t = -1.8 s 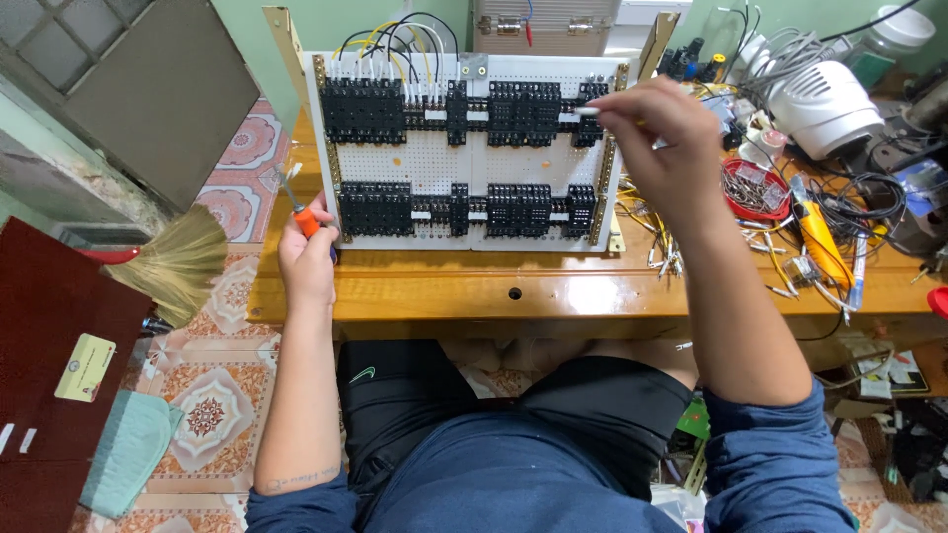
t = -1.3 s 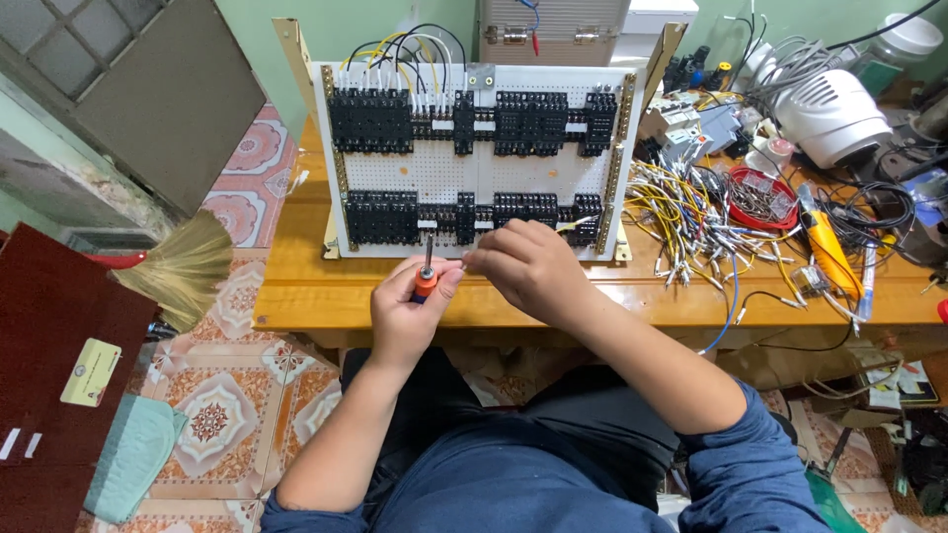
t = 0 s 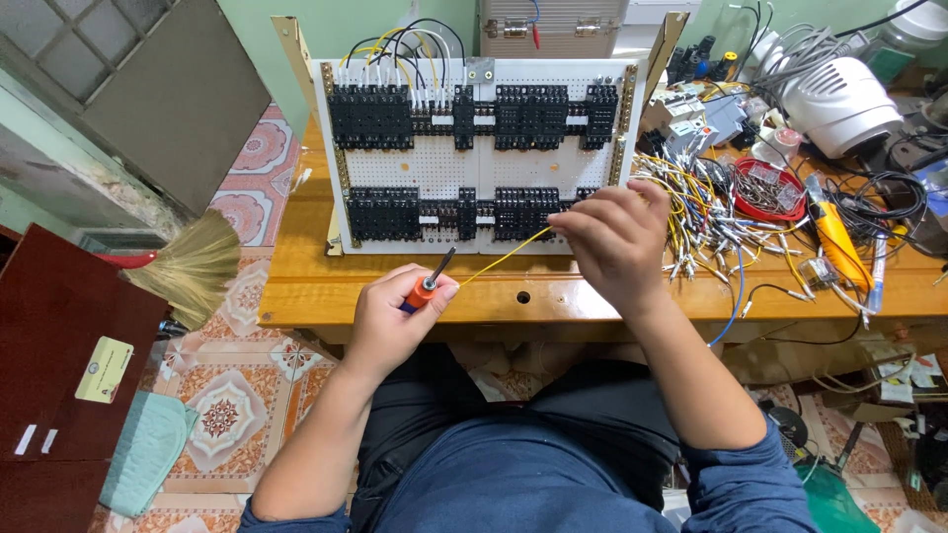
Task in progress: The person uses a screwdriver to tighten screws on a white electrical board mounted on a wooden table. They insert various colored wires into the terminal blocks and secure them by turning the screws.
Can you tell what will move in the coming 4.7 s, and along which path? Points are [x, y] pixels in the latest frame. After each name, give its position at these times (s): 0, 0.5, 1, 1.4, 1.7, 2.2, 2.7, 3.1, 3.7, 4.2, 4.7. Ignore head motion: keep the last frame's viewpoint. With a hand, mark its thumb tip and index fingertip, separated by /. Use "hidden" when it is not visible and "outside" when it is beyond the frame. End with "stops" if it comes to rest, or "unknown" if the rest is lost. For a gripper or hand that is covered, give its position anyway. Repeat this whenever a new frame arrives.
orange and blue screwdriver: [427, 286] [465, 297] [418, 185] [395, 46] [393, 37] [389, 43] [392, 47] [397, 52] [346, 58] [367, 105] [379, 97]
yellow wire with white ends: [507, 255] [520, 245] [494, 156] [453, 24] [442, 17] [432, 26] [435, 31] [436, 36] [425, 27] stops
left hand: [451, 288]/[452, 289] [480, 310]/[479, 301] [448, 193]/[446, 187] [418, 63]/[412, 62] [410, 52]/[405, 53] [400, 57]/[393, 58] [403, 59]/[393, 65] [402, 67]/[385, 79] [343, 83]/[336, 55] [357, 120]/[357, 118] [407, 106]/[426, 65]
right hand: [553, 222]/[551, 223] [538, 228]/[534, 226] [536, 156]/[533, 151] [500, 46]/[497, 49] [485, 31]/[481, 29] [477, 35]/[478, 35] [477, 37]/[480, 37] [478, 39]/[482, 40] [481, 45]/[482, 44] stops

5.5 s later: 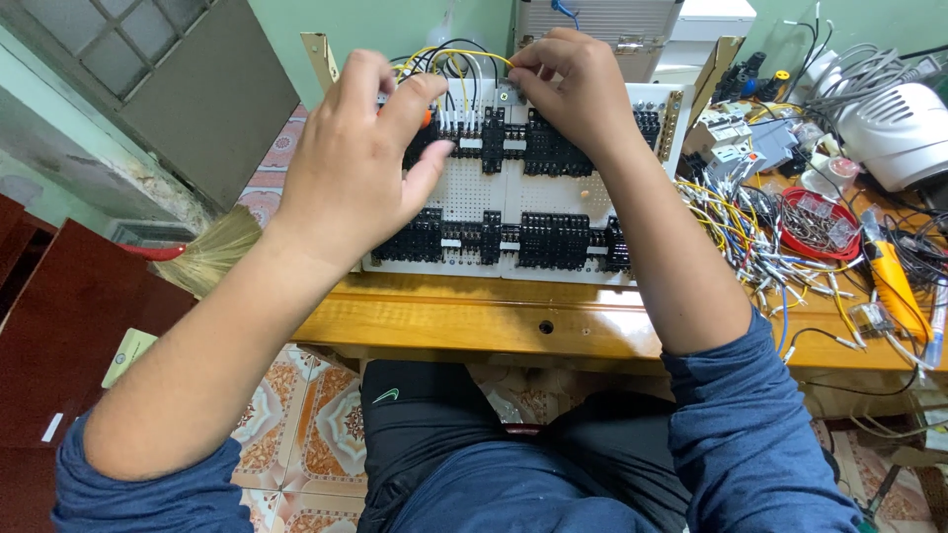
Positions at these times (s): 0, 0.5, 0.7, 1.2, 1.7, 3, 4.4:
orange and blue screwdriver: [427, 117] [424, 114] [427, 120] [420, 115] [418, 114] hidden [506, 127]
left hand: [429, 145]/[436, 92] [423, 126]/[419, 96] [403, 153]/[434, 110] [428, 147]/[423, 60] [425, 129]/[428, 61] [453, 127]/[423, 126] [520, 149]/[524, 116]

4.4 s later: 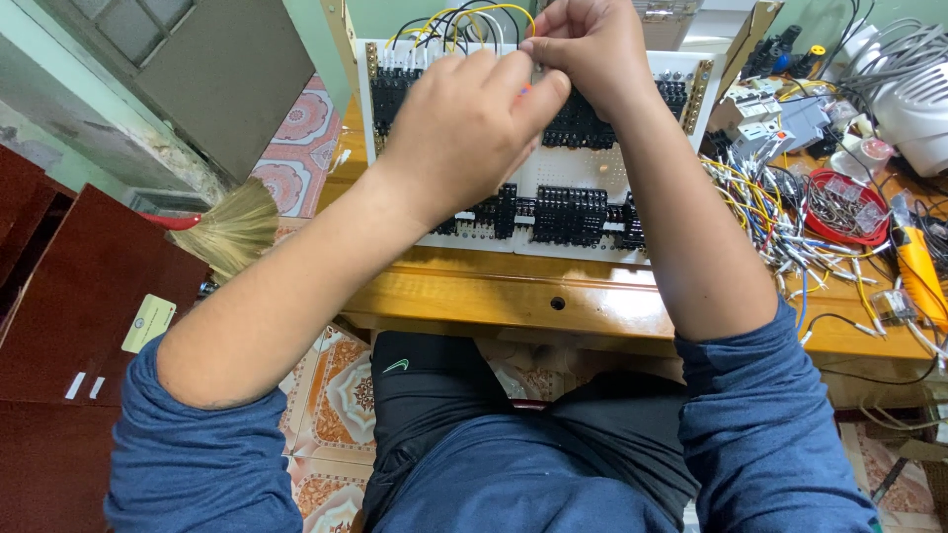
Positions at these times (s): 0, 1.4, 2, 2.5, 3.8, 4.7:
orange and blue screwdriver: [524, 92] [527, 96] [527, 90] [525, 89] [499, 89] hidden
left hand: [538, 116]/[543, 80] [521, 112]/[557, 18] [528, 97]/[551, 14] [513, 106]/[544, 24] [487, 109]/[505, 48] [546, 95]/[572, 52]
right hand: [522, 47]/[534, 39] [532, 42]/[527, 41] [526, 45]/[542, 45] [527, 47]/[531, 39] [509, 61]/[522, 45] [535, 52]/[525, 48]

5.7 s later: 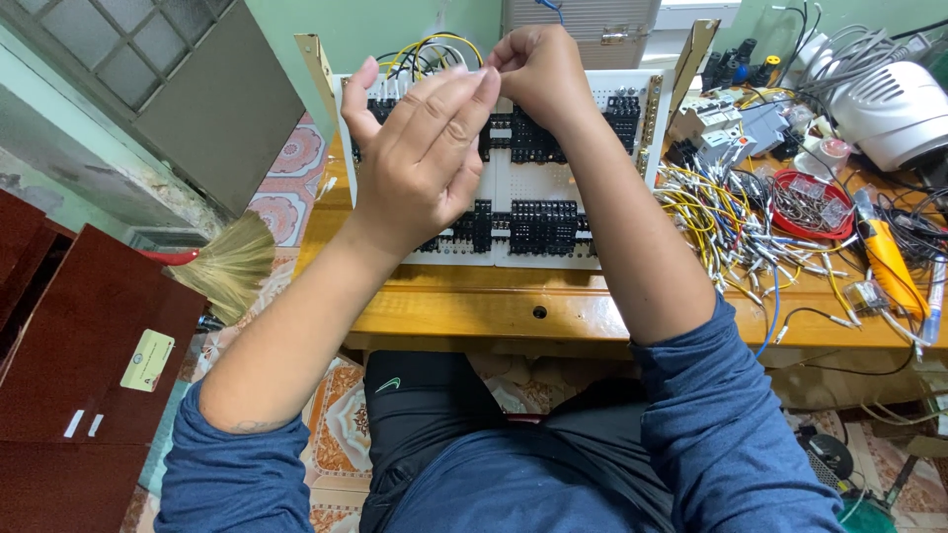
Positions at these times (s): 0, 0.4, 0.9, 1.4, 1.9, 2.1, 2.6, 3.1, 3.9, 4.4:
orange and blue screwdriver: hidden hidden hidden [466, 107] [452, 116] [454, 124] [463, 124] [464, 123] [466, 122] [453, 121]
left hand: [470, 133]/[497, 79] [465, 133]/[496, 88] [472, 130]/[497, 95] [466, 134]/[502, 88] [442, 131]/[436, 90] [443, 141]/[437, 101] [450, 143]/[465, 106] [472, 137]/[473, 102] [471, 136]/[453, 47] [451, 114]/[428, 66]
right hand: [491, 77]/[489, 73] [492, 81]/[489, 75] [480, 87]/[489, 74] [492, 84]/[491, 73] [477, 91]/[497, 67] [477, 92]/[501, 67] [475, 106]/[494, 66] [478, 102]/[492, 65] [473, 96]/[495, 66] [476, 71]/[498, 66]

